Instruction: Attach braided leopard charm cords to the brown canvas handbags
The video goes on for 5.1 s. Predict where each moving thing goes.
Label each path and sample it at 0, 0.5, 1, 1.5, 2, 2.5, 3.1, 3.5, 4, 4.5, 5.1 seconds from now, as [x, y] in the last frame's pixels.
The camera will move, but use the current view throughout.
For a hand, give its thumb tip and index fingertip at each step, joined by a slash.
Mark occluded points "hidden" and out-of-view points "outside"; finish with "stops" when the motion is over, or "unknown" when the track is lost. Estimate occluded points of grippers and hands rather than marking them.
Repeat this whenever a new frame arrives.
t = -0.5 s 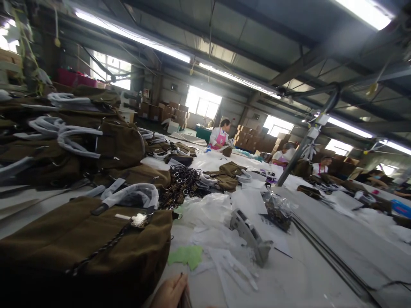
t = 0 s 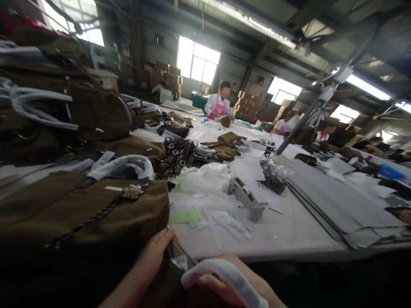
brown canvas handbag with white-wrapped handles: [177, 278] [185, 296] [191, 295] [194, 293] [196, 295] [203, 297] [212, 296] [216, 270] [220, 270] [215, 297] outside
small white wrapping strip: hidden hidden hidden hidden hidden hidden [236, 199] [247, 222] [301, 226] [265, 227] [221, 256]
left hand: [179, 224]/[176, 242] [185, 232]/[184, 249] [185, 232]/[187, 249] [185, 234]/[185, 251] [187, 235]/[187, 250] [212, 239]/[212, 253] [231, 239]/[229, 246] [235, 228]/[231, 232] [235, 228]/[233, 233] [226, 243]/[221, 252] [216, 255]/[215, 271]

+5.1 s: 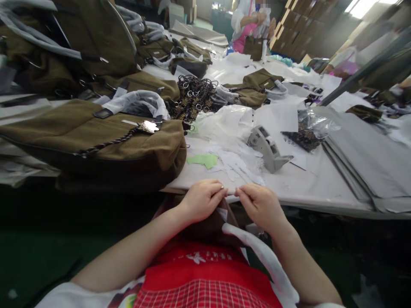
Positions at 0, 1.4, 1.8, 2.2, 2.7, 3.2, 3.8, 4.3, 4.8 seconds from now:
brown canvas handbag with white-wrapped handles: [209, 227] [228, 214] [208, 225] [208, 226] [210, 228] [213, 226] [213, 197] [218, 195] [223, 194]
coiled dark shoulder strap: hidden hidden hidden hidden hidden hidden hidden [235, 114] [235, 98]
small white wrapping strip: [231, 192] [225, 197] [223, 200] [222, 200] [217, 200] [221, 192] hidden hidden hidden
right hand: [238, 192]/[237, 200] [227, 204]/[232, 213] [226, 205]/[231, 218] [225, 205]/[228, 218] [222, 201]/[227, 214] [221, 199]/[217, 188] [232, 185]/[223, 195] unknown

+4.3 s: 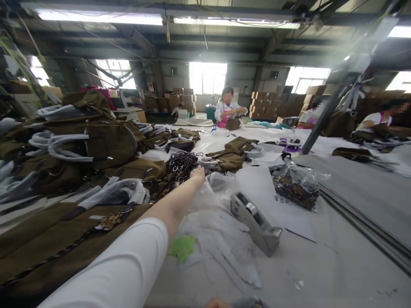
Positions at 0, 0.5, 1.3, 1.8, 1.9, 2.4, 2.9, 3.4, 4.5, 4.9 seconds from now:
coiled dark shoulder strap: [217, 181] [204, 174] [187, 257] [186, 259] [185, 259] [184, 264] [172, 276] [157, 288] stops
left hand: [208, 174]/[204, 171] [203, 182]/[201, 181] [184, 298]/[184, 291] [184, 301]/[188, 288] [182, 303]/[187, 288] [176, 305]/[182, 300] [163, 300]/outside [173, 285]/[172, 302] outside/[173, 301] outside

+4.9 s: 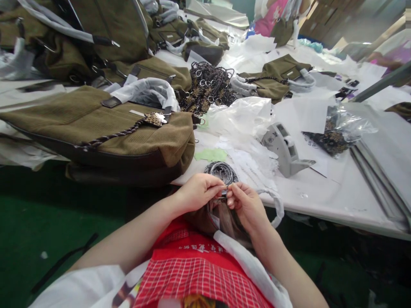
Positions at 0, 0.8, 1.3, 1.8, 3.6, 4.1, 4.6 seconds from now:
brown canvas handbag with white-wrapped handles: [215, 221] [219, 222] [220, 221] [226, 226] [222, 196] [227, 201] [225, 195]
left hand: [225, 189]/[224, 197] [223, 190]/[222, 198] [225, 186]/[222, 197] [205, 201]/[220, 194] unknown
right hand: [231, 185]/[231, 191] [229, 188]/[226, 192] [230, 188]/[225, 191] [247, 175]/[242, 173] [247, 190]/[253, 178] [267, 188]/[270, 180] [258, 174]/[259, 173]

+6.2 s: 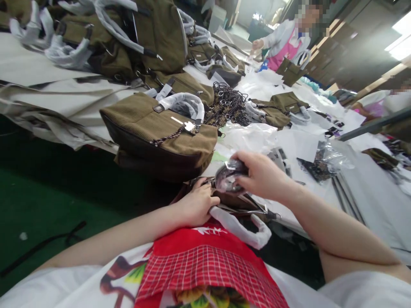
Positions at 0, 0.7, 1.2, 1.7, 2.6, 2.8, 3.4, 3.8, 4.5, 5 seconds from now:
brown canvas handbag with white-wrapped handles: [228, 204] [223, 199] [227, 199] [227, 194] [229, 190] [229, 192] [254, 188] stops
braided cord with leopard charm: hidden hidden hidden hidden [230, 119] [243, 108] [230, 165] [244, 184] [254, 191] [266, 189]
left hand: [215, 211]/[216, 211] [220, 205]/[218, 210] [216, 175]/[214, 175] [215, 176]/[213, 176] [215, 176]/[214, 176] [215, 175]/[214, 176] [227, 158]/[230, 154] [235, 191]/[239, 195] [259, 182]/[257, 188] [266, 188]/[269, 189]
right hand: [235, 177]/[229, 169] [220, 202]/[221, 198] [233, 118]/[235, 122] unknown

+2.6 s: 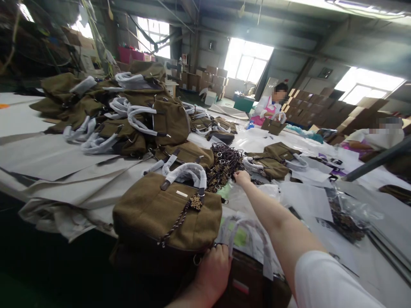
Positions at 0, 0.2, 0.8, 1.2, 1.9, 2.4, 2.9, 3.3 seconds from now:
brown canvas handbag with white-wrapped handles: [247, 284] [249, 289] [281, 303] stops
braided cord with leopard charm: [232, 177] [243, 171] [243, 252] [266, 282] [282, 297] [297, 294] outside outside
left hand: [226, 257]/[225, 256] [226, 256]/[224, 257] [238, 244]/[240, 236] [257, 301]/outside [284, 279]/[284, 287] [296, 293]/[301, 294] [309, 293]/[294, 298] [303, 288]/[294, 295]
right hand: [232, 173]/[234, 172] [244, 166]/[242, 171] [274, 272]/[268, 293] [281, 271]/[273, 286] [291, 281]/[283, 294] [298, 287]/[287, 275] [315, 294]/outside [311, 291]/outside

